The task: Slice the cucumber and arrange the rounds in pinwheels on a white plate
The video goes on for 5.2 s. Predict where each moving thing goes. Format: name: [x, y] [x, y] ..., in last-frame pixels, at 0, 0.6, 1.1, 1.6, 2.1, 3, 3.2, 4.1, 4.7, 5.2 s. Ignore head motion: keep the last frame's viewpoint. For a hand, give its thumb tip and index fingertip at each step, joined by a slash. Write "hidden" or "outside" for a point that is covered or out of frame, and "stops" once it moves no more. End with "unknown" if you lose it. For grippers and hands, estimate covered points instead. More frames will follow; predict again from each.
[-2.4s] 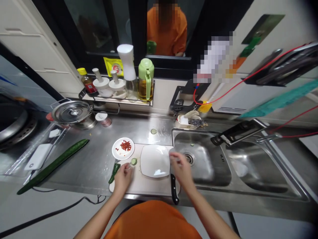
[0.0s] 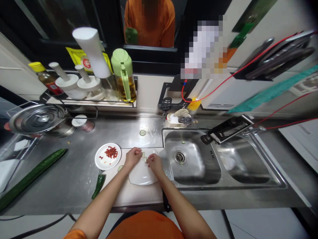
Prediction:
thin cucumber slice: [120, 169] [120, 169] [120, 169] [120, 169] [120, 169] [121, 169] [121, 169] [138, 162] [145, 158] [144, 154]
left hand: [142, 153]/[141, 151] [141, 151]/[143, 151] [140, 161]/[145, 154] [140, 161]/[145, 153] [141, 160]/[145, 152] [119, 171]/[119, 169] [119, 171]/[118, 170] [137, 161]/[137, 161] [143, 161]/[144, 157] [140, 156]/[141, 155]
right hand: [148, 159]/[148, 158] [148, 156]/[146, 156] [147, 165]/[144, 158] [146, 165]/[144, 158] [146, 165]/[144, 157] [146, 171]/[144, 164] [145, 172]/[143, 165] [141, 161]/[139, 162] [149, 155]/[146, 156] [147, 150]/[145, 150]

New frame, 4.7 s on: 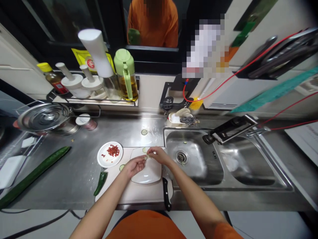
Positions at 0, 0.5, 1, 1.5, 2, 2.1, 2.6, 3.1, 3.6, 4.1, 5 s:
thin cucumber slice: [122, 167] [122, 167] [122, 167] [122, 167] [122, 167] [122, 167] [122, 167] [122, 167] [123, 167] [137, 167] [155, 165]
left hand: [145, 159]/[145, 156] [142, 155]/[142, 153] [141, 154]/[142, 153] [140, 154]/[143, 153] [140, 154]/[142, 152] [140, 154]/[141, 152] [131, 158]/[132, 156] [121, 170]/[121, 168] [121, 168]/[120, 167] [137, 167]/[135, 167] [153, 166]/[152, 164]
right hand: [150, 154]/[148, 155] [148, 149]/[147, 149] [148, 148]/[147, 149] [147, 148]/[148, 150] [147, 149]/[148, 150] [147, 149]/[148, 150] [155, 154]/[154, 156] [150, 172]/[149, 175] [148, 173]/[147, 175] [141, 166]/[139, 163] [158, 163]/[156, 164]

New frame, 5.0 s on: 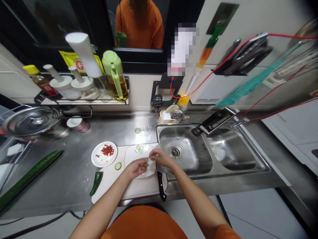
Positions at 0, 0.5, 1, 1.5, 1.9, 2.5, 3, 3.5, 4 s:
left hand: [147, 160]/[147, 159] [147, 159]/[148, 161] [146, 158]/[147, 158] [147, 164]/[150, 160] [147, 165]/[151, 160] [148, 165]/[151, 160] [117, 167]/[117, 166] [117, 166]/[116, 165] [123, 164]/[121, 165]
right hand: [151, 157]/[150, 158] [152, 154]/[150, 155] [151, 153]/[151, 154] [154, 165]/[152, 157] [155, 164]/[152, 156] [154, 164]/[152, 156] [145, 169]/[145, 165] [142, 169]/[142, 167] [138, 167]/[136, 165]

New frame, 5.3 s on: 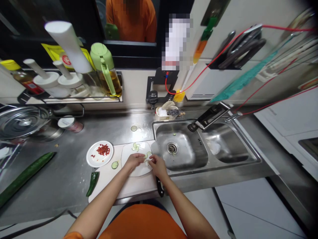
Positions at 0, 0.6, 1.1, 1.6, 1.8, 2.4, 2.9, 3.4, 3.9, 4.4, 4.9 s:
thin cucumber slice: [115, 165] [115, 165] [115, 165] [115, 165] [115, 165] [115, 164] [115, 164] [115, 164] [132, 163] [135, 163] [137, 166]
left hand: [145, 158]/[145, 156] [144, 152]/[146, 151] [145, 152]/[146, 152] [145, 151]/[146, 152] [145, 151]/[146, 152] [115, 162]/[116, 161] [114, 166]/[114, 164] [115, 165]/[113, 167] [131, 163]/[130, 163] [134, 156]/[133, 164] [134, 163]/[135, 160]
right hand: [150, 161]/[149, 159] [151, 156]/[150, 156] [150, 156]/[149, 156] [150, 158]/[150, 159] [151, 159]/[149, 160] [149, 166]/[148, 166] [143, 169]/[142, 169] [143, 169]/[142, 169] [134, 163]/[133, 161] [138, 162]/[137, 163] [141, 166]/[139, 165]

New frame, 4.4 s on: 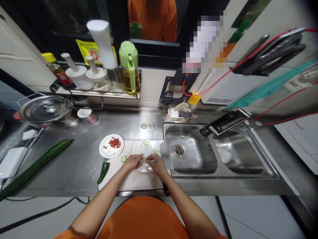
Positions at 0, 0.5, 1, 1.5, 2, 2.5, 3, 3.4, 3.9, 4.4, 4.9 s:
thin cucumber slice: [124, 159] [124, 159] [124, 159] [124, 159] [124, 159] [124, 159] [124, 159] [124, 159] [126, 158] [143, 160] [144, 162]
left hand: [144, 153]/[142, 160] [143, 160]/[144, 157] [143, 162]/[144, 162] [142, 164]/[145, 164] [142, 168]/[146, 167] [143, 169]/[146, 167] [123, 161]/[122, 158] [123, 160]/[122, 159] [126, 158]/[124, 158] [143, 160]/[141, 159] [143, 160]/[145, 162]
right hand: [147, 159]/[146, 160] [149, 164]/[147, 162] [148, 165]/[148, 164] [150, 168]/[149, 168] [148, 175]/[145, 171] [148, 175]/[145, 171] [149, 172]/[147, 169] [149, 173]/[147, 170] [149, 169]/[147, 168] [145, 158]/[145, 159] [146, 160]/[146, 160]

